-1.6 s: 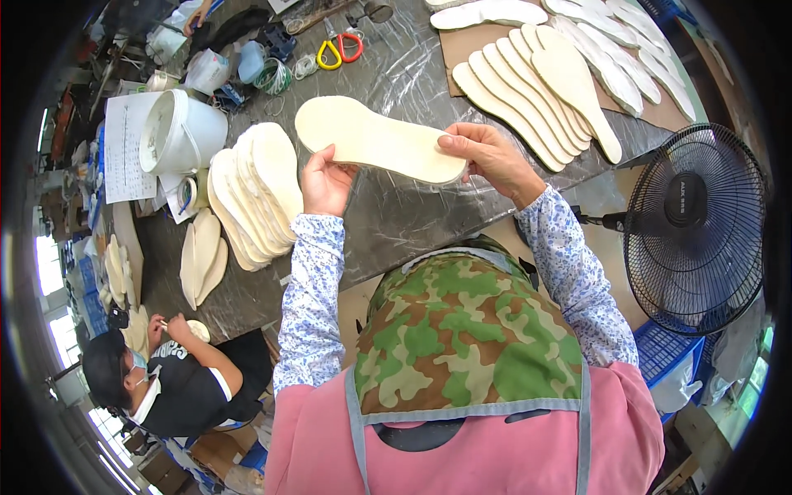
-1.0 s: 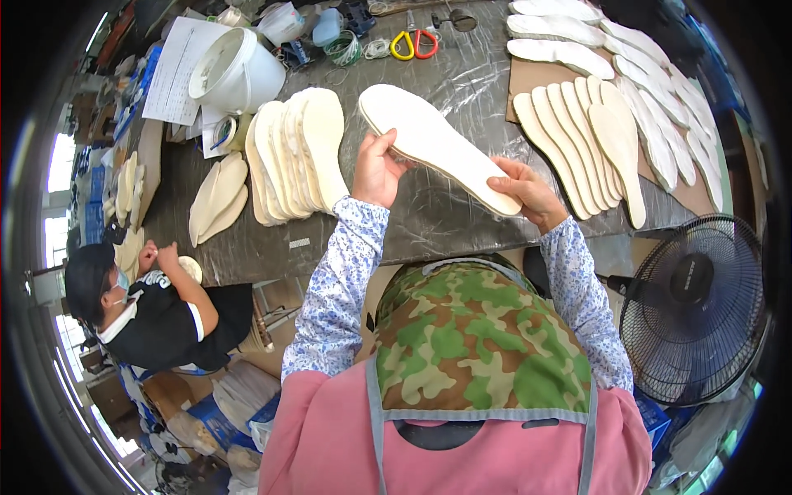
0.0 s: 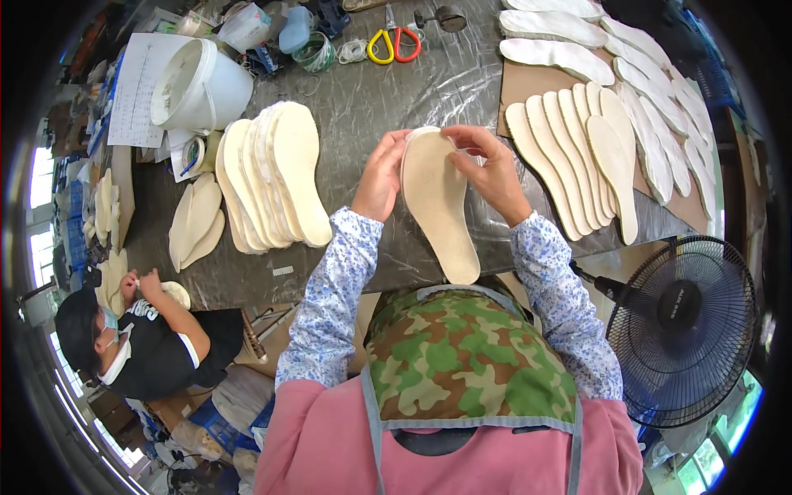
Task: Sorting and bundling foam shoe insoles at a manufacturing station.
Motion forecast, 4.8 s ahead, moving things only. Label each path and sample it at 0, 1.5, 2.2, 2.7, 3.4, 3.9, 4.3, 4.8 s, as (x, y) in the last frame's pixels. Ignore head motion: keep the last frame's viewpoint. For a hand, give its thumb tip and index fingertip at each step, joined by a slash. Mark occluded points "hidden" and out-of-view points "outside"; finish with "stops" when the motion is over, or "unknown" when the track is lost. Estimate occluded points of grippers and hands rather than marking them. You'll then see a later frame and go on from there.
cream foam insole: (438, 204) (423, 242) (393, 262) (431, 219) (441, 195) (409, 229) stops
white fleece insole lining: (422, 130) (456, 174) (426, 179) (451, 166) (428, 198) stops
left hand: (405, 145)/(415, 133) (451, 173)/(458, 181) (437, 135)/(438, 129) (474, 97)/(481, 116) (417, 245)/(409, 221) (387, 267)/(364, 231) (403, 266)/(380, 229) (408, 281)/(386, 237)
right hand: (452, 158)/(446, 132) (461, 202)/(466, 196) (420, 313)/(413, 305) (465, 243)/(466, 229) (485, 172)/(480, 159) (460, 209)/(461, 198) (453, 199)/(453, 186) (453, 184)/(458, 178)

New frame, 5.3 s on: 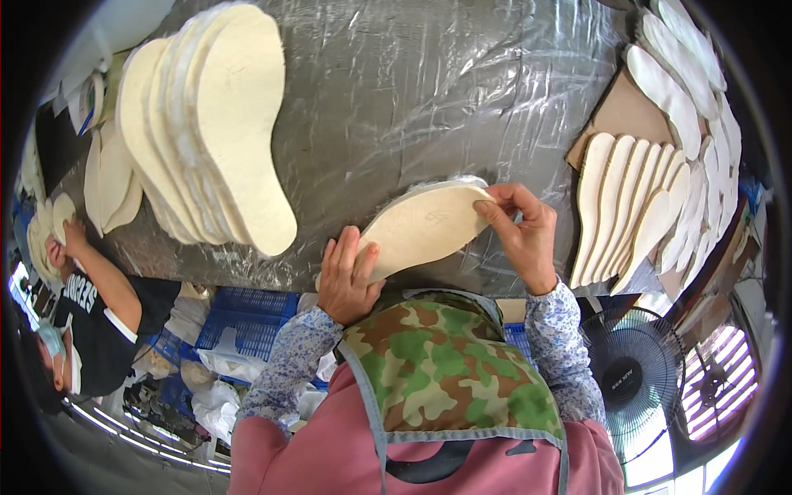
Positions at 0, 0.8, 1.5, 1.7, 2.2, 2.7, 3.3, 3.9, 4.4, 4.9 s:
cream foam insole: (408, 234) (412, 229) (411, 226) (411, 227) (396, 234) (389, 259) (395, 271) (432, 282) (463, 309) (454, 247)
white fleece insole lining: (439, 183) (439, 183) hidden hidden hidden (401, 221) hidden hidden (489, 274) (542, 178)
left hand: (380, 278)/(376, 246) (377, 280)/(370, 247) (382, 277)/(370, 240) (382, 275)/(373, 238) (382, 292)/(369, 248) (334, 293)/(319, 271) (310, 297)/(314, 282) (413, 281)/(420, 260) (430, 347)/(450, 311) (390, 296)/(412, 246)
right hand: (482, 204)/(489, 197) (480, 199)/(491, 180) (484, 188)/(491, 182) (490, 189)/(503, 186) (421, 237)/(421, 168) (464, 229)/(469, 215) (469, 269)/(476, 247) (473, 299)/(482, 266) (497, 395)/(522, 388) (600, 326)/(556, 236)

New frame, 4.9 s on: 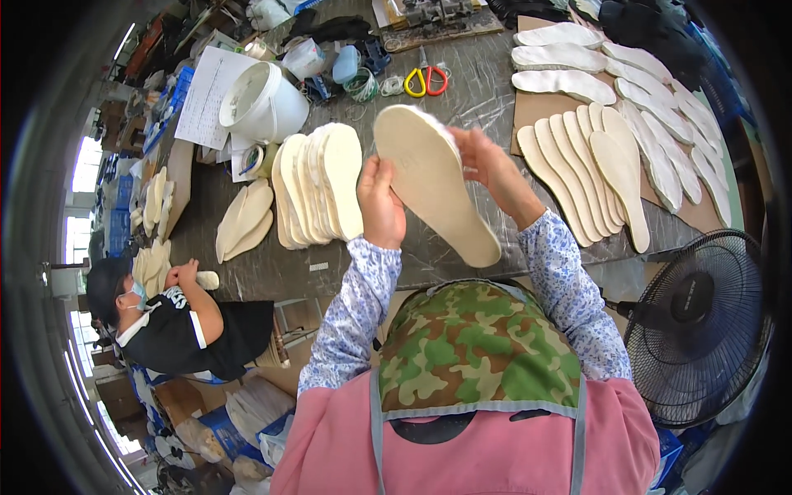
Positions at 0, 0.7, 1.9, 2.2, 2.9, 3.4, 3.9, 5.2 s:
cream foam insole: (433, 186) (429, 178) (350, 176) stops
white fleece insole lining: (557, 35) (557, 35) (557, 35) (557, 35) (558, 37) (549, 14) (479, 189) (475, 190)
cream foam insole marked 6T: (621, 182) (621, 182) (621, 182) (621, 182) (621, 182) (621, 182) (621, 182) (661, 173)
left hand: (384, 161)/(391, 149) (401, 171)/(392, 153) (489, 201)/(501, 176) (502, 123)/(506, 106) (511, 44)/(502, 37) (497, 18)/(493, 12) (400, 193)/(399, 193) (463, 209)/(474, 202)
right hand: (467, 133)/(444, 133) (429, 184)/(428, 175) (671, 174)/(673, 171) (617, 95)/(614, 98) (601, 35)/(601, 34) (602, 15)/(601, 17) (555, 198)/(554, 198) (662, 188)/(656, 185)

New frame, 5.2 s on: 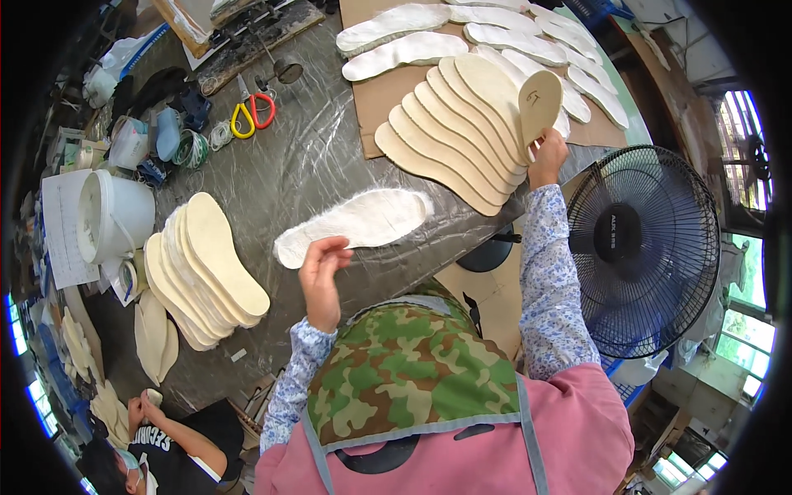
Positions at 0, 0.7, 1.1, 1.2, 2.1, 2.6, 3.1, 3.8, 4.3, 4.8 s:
white fleece insole lining: (354, 225) (354, 225) (354, 225) (354, 225) (354, 225) (330, 233) (299, 254) (308, 255) (331, 252) (329, 237)
cream foam insole marked 6T: (540, 111) (614, 139) (396, 224) (379, 252) (341, 305) (184, 338) (255, 305) (267, 317) (284, 331) (336, 271)
left hand: (336, 252)/(344, 239) (484, 170)/(492, 158) (324, 258)/(331, 248) (309, 286)/(313, 276) (287, 328)/(292, 294) (190, 363)/(164, 344) (261, 337)/(240, 309) (228, 315)/(216, 283) (229, 337)/(218, 300) (265, 284)/(263, 270)
right hand: (544, 126)/(536, 124) (618, 171)/(620, 162) (453, 218)/(454, 204) (442, 233)/(439, 222) (386, 287)/(371, 263) (306, 273)/(292, 257) (361, 266)/(353, 276) (373, 287)/(370, 257) (413, 265)/(403, 227) (401, 281)/(398, 277)

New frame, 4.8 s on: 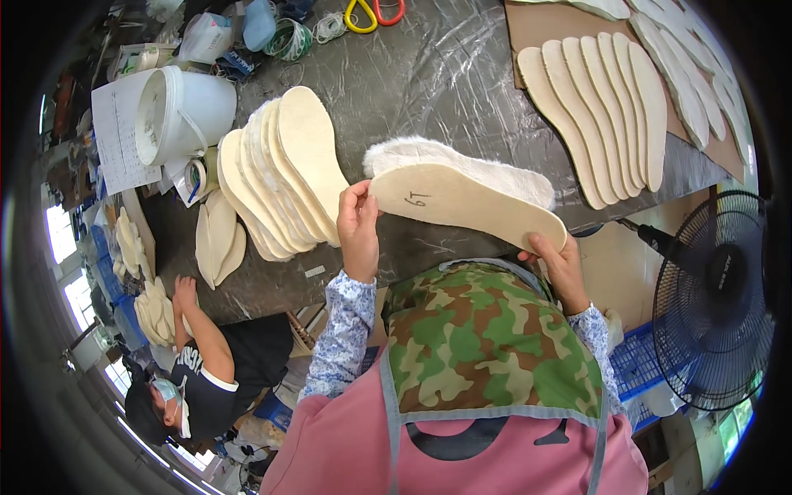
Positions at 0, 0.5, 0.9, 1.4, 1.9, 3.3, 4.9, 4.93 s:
cream foam insole marked 6T: (467, 204) (461, 187) (466, 187) (461, 192) (459, 193) (460, 205) (463, 191) (463, 191)
left hand: (372, 199)/(372, 182) (368, 179)/(368, 160) (371, 182)/(371, 163) (358, 182)/(359, 163) (365, 187)/(365, 166) unknown
right hand: (532, 236)/(526, 229) (542, 210)/(544, 200) (551, 215)/(554, 204) (547, 218)/(558, 206) (552, 225)/(560, 215) (553, 219)/(561, 213) (548, 212)/(551, 216) (548, 212)/(551, 216)

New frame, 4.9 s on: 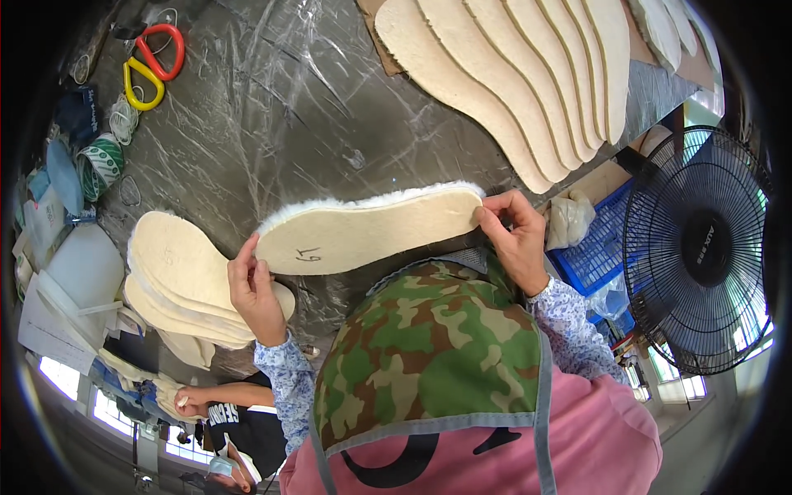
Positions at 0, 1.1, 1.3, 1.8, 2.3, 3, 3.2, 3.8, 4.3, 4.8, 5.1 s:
white fleece insole lining: (369, 200) (369, 200) (369, 200) (369, 200) (369, 200) (369, 200) (369, 200) (303, 280) (232, 310) (222, 323) (287, 334)
cream foam insole marked 6T: (369, 231) (366, 232) (365, 233) (352, 229) (345, 226) (366, 212) (354, 219) (314, 274) (282, 298) (306, 330) (310, 332)
left hand: (260, 262)/(252, 238) (266, 264)/(259, 239) (267, 261)/(260, 238) (272, 255)/(265, 232) (283, 253)/(257, 234) (323, 210)/(313, 183) (306, 218)/(291, 192) (288, 317)/(272, 255) (261, 339)/(239, 305) (222, 387)/(232, 369) (223, 377)/(239, 362)
right hand: (479, 211)/(485, 210) (481, 199)/(486, 200) (484, 200)/(492, 197) (390, 251)/(352, 217) (386, 242)/(350, 209) (434, 224)/(419, 173) (396, 232)/(354, 191) (343, 297)/(314, 234) (341, 303)/(321, 274) (352, 308)/(335, 291) (361, 333)/(335, 282)

